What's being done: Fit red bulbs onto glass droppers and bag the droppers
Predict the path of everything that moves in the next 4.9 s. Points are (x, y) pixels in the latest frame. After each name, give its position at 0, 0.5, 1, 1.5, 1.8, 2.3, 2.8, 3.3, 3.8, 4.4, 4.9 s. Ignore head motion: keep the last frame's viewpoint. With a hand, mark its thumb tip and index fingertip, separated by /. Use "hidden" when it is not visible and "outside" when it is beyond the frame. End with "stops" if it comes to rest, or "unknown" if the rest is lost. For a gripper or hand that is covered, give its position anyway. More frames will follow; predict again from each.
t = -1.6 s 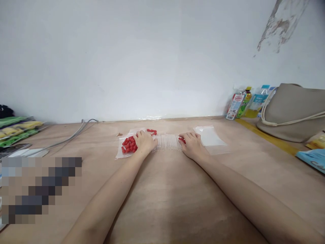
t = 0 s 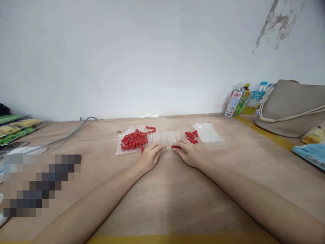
red rubber bulb: (175, 147) (176, 150) (176, 151) (177, 151) (178, 151) (177, 153) (181, 140) (198, 126) (195, 129) stops
clear glass dropper tube: (167, 147) (168, 150) (169, 151) (169, 151) (169, 151) (170, 153) (171, 146) (201, 136) hidden hidden hidden
red rubber bulb: hidden hidden hidden hidden hidden hidden hidden hidden hidden (187, 132) (179, 146)
left hand: (160, 150)/(166, 148) (162, 152)/(170, 150) (162, 151)/(171, 151) (165, 152)/(170, 149) (166, 152)/(167, 150) (167, 154)/(169, 153) (169, 155)/(170, 149) (166, 154)/(169, 150) (166, 154)/(169, 151) (153, 139)/(151, 137) (152, 136)/(148, 134)
right hand: (174, 149)/(171, 148) (175, 152)/(172, 151) (175, 153)/(173, 152) (175, 152)/(174, 152) (176, 153)/(175, 153) (175, 156)/(175, 156) (175, 142)/(177, 135) (198, 128)/(195, 127) (195, 133)/(194, 132) (188, 130)/(187, 126) (179, 146)/(176, 142)

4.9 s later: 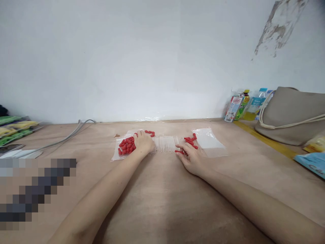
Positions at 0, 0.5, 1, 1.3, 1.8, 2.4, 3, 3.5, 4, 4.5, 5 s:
red rubber bulb: (179, 152) (179, 150) (177, 154) (176, 156) (177, 158) (177, 162) (178, 159) (176, 161) (181, 146) (200, 131) (200, 132)
clear glass dropper tube: hidden hidden (168, 154) (168, 155) (169, 158) (170, 162) (168, 160) (167, 161) (170, 152) (203, 141) hidden
left hand: (152, 140)/(147, 138) (152, 137)/(149, 137) (161, 158)/(166, 155) (162, 158)/(166, 155) (161, 160)/(168, 158) (162, 162)/(170, 160) (164, 162)/(165, 160) (165, 164)/(166, 163) (165, 158)/(166, 149) (161, 155)/(161, 149) (140, 143)/(140, 144)
right hand: (179, 152)/(176, 148) (180, 151)/(176, 151) (177, 156)/(172, 154) (176, 158)/(171, 155) (176, 161)/(174, 161) (175, 163)/(175, 163) (175, 162)/(175, 161) (174, 163)/(174, 163) (174, 148)/(176, 140) (199, 133)/(199, 132) (189, 138)/(189, 140)

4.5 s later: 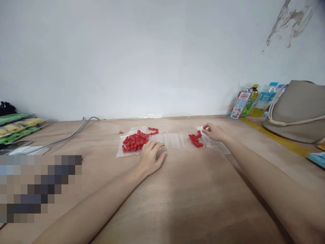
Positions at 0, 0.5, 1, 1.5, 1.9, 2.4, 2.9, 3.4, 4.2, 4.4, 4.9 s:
red rubber bulb: (205, 127) (205, 129) (204, 131) (203, 134) stops
red rubber bulb: hidden (194, 136) (195, 131) (180, 146) (181, 147) (181, 147) (179, 149) (180, 152) (180, 157) (181, 157) (181, 153)
clear glass dropper tube: hidden hidden hidden hidden hidden hidden (170, 149) (171, 151) stops
left hand: (165, 152)/(165, 146) (144, 140)/(144, 141) (158, 138)/(154, 138) (158, 138)/(152, 135) (159, 138)/(154, 135) (162, 135)/(157, 136) (164, 151)/(166, 150) (165, 153)/(167, 155) (165, 155)/(168, 158) (167, 156)/(168, 158) (168, 155)/(169, 155)
right hand: (203, 130)/(204, 129) (193, 135)/(194, 137) (195, 131)/(195, 133) (180, 149)/(178, 147) (180, 149)/(179, 149) (180, 149)/(181, 149) (179, 152)/(175, 150) (179, 153)/(175, 152) (178, 158)/(176, 157) (178, 158)/(178, 158) (179, 155)/(178, 154)

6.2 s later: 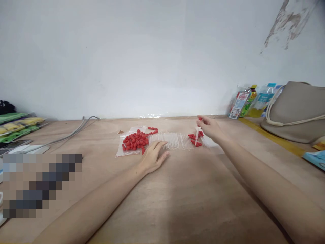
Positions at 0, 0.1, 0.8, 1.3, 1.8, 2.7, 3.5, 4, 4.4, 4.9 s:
clear glass dropper tube: (197, 134) (205, 133) hidden hidden hidden hidden hidden hidden hidden hidden
red rubber bulb: hidden hidden (191, 134) (194, 126) (184, 144) (182, 146) (180, 152) (179, 155) (178, 154) (180, 144)
clear glass dropper tube: hidden hidden hidden hidden hidden (172, 147) (173, 152) (172, 155) (171, 155) (172, 148)
left hand: (167, 152)/(168, 143) (167, 153)/(169, 145) (167, 154)/(167, 152) (162, 135)/(158, 133) (161, 136)/(154, 134) (166, 151)/(169, 149) (166, 154)/(173, 155) (169, 156)/(171, 157) (169, 155)/(170, 156) (169, 151)/(169, 146)
right hand: (196, 121)/(195, 118) (200, 124)/(201, 122) (190, 134)/(188, 135) (193, 128)/(192, 127) (183, 146)/(183, 146) (182, 148)/(180, 147) (180, 153)/(177, 153) (179, 156)/(176, 156) (176, 156)/(175, 156) (179, 140)/(183, 136)

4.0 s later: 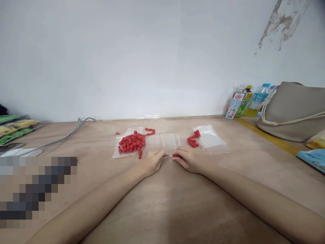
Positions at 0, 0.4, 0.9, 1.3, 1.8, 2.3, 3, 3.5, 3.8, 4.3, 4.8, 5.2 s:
red rubber bulb: (176, 156) (175, 155) (177, 145) (188, 123) (205, 129) hidden hidden hidden hidden hidden hidden hidden
clear glass dropper tube: (169, 156) (168, 156) (169, 149) (184, 140) (205, 140) hidden hidden hidden hidden hidden hidden hidden
red rubber bulb: hidden hidden hidden hidden hidden (193, 136) (199, 122) (177, 153) (177, 152) (177, 153) (176, 156) (174, 157)
left hand: (166, 157)/(168, 158) (166, 156)/(167, 158) (166, 152)/(166, 147) (168, 155)/(165, 146) (167, 156)/(169, 152) (176, 141)/(175, 141) (179, 134)/(176, 134) (156, 155)/(165, 150) (157, 155)/(166, 151) (158, 157)/(168, 152) (158, 158)/(169, 154) (159, 158)/(169, 155)
right hand: (175, 158)/(173, 157) (173, 157)/(172, 157) (176, 141)/(179, 137) (186, 127)/(186, 124) (201, 132)/(202, 131) (194, 136)/(191, 137) (198, 124)/(197, 122) (178, 156)/(176, 155) (178, 155)/(175, 153) (177, 154)/(172, 154) (176, 157)/(173, 158) (174, 159)/(171, 158)

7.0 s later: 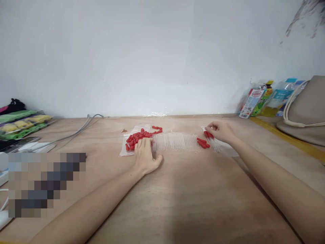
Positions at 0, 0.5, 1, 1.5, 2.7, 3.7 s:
red rubber bulb: (201, 141) (201, 140) (186, 146) (185, 150) (184, 152) (182, 155)
left hand: (159, 153)/(154, 144) (157, 151)/(151, 146) (167, 135)/(160, 136) (166, 134)/(160, 135) (166, 154)/(174, 152) (169, 157)/(176, 155)
right hand: (206, 128)/(207, 131) (199, 138)/(206, 146) (185, 146)/(187, 148) (184, 152)/(183, 149) (184, 153)/(180, 154) (179, 158)/(178, 158)

